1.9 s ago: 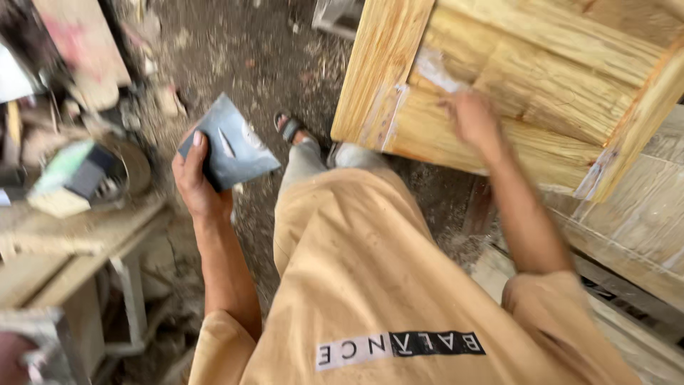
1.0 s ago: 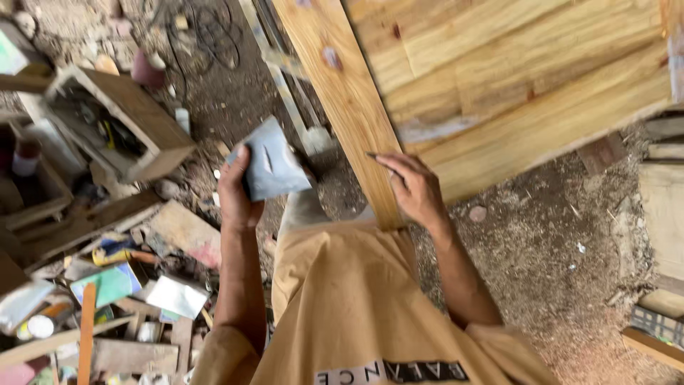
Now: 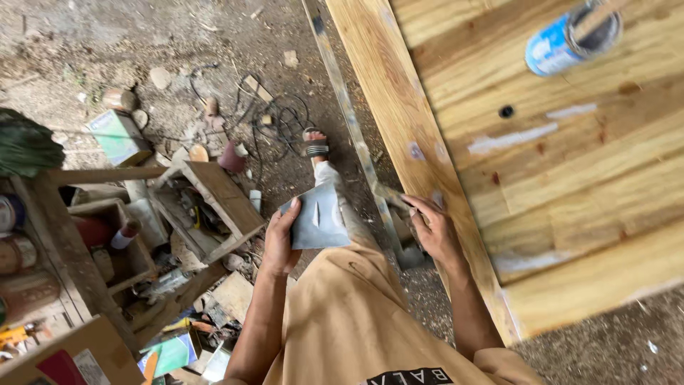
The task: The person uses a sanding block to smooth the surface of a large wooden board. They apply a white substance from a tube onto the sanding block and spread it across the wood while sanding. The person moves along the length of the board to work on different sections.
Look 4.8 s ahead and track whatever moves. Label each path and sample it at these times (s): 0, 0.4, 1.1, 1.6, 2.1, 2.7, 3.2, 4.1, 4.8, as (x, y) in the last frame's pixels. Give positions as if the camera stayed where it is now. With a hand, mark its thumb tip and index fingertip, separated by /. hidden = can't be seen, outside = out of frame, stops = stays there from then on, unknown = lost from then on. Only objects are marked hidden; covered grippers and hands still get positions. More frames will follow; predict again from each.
gray metal putty scraper: (318, 219) outside outside outside outside outside outside outside outside
gray metal putty scraper: (413, 205) outside outside outside outside outside outside outside outside
left hand: (294, 196)/(310, 197) outside outside outside outside outside outside outside outside
right hand: (412, 210)/(405, 195) outside outside outside outside outside outside outside outside

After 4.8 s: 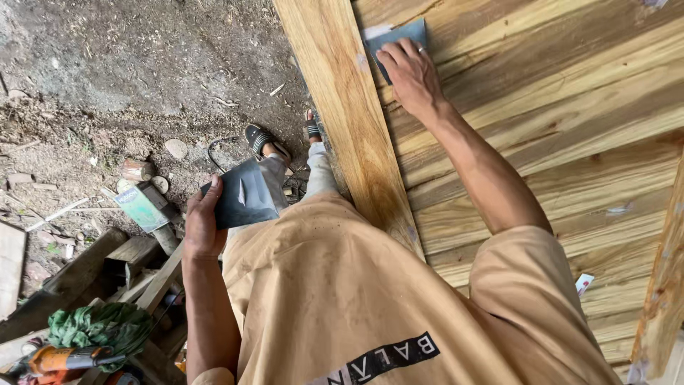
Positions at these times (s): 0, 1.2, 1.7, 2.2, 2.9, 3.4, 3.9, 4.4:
gray metal putty scraper: (242, 195) (248, 187) (267, 137) (330, 116) (231, 138) (237, 150) (238, 146) (288, 119)
gray metal putty scraper: (397, 45) (395, 33) (378, 61) (367, 108) (435, 33) (415, 31) (409, 31) (392, 52)
left hand: (213, 180)/(226, 182) (220, 171)/(233, 174) (249, 113)/(265, 123) (319, 74)/(327, 97) (196, 121)/(215, 125) (206, 131)/(224, 134) (205, 127)/(224, 133) (268, 107)/(281, 104)
right hand: (400, 64)/(383, 45) (394, 56)/(379, 35) (398, 73)/(381, 59) (381, 127)/(353, 127) (446, 43)/(432, 27) (418, 50)/(404, 31) (411, 67)/(396, 36) (405, 72)/(393, 44)

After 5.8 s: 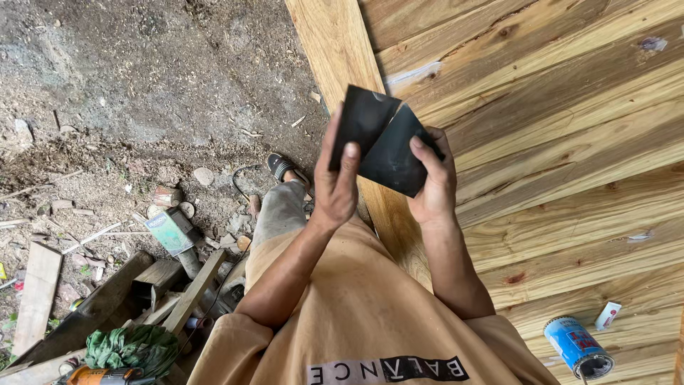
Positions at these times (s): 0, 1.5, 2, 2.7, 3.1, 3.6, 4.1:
gray metal putty scraper: (361, 124) (291, 178) (315, 177) (365, 167) (375, 173) (334, 157) (300, 143)
gray metal putty scraper: (400, 153) (455, 55) (455, 80) (429, 162) (402, 168) (368, 176) (386, 166)
left hand: (351, 148)/(344, 112) (281, 176)/(282, 203) (308, 171)/(319, 175) (349, 161)/(362, 145) (360, 162)/(373, 157) (323, 145)/(342, 145) (279, 152)/(292, 149)
right hand: (421, 144)/(424, 135) (468, 78)/(460, 53) (459, 101)/(446, 76) (441, 151)/(436, 135) (436, 124)/(409, 135) (373, 165)/(377, 147) (398, 157)/(402, 143)

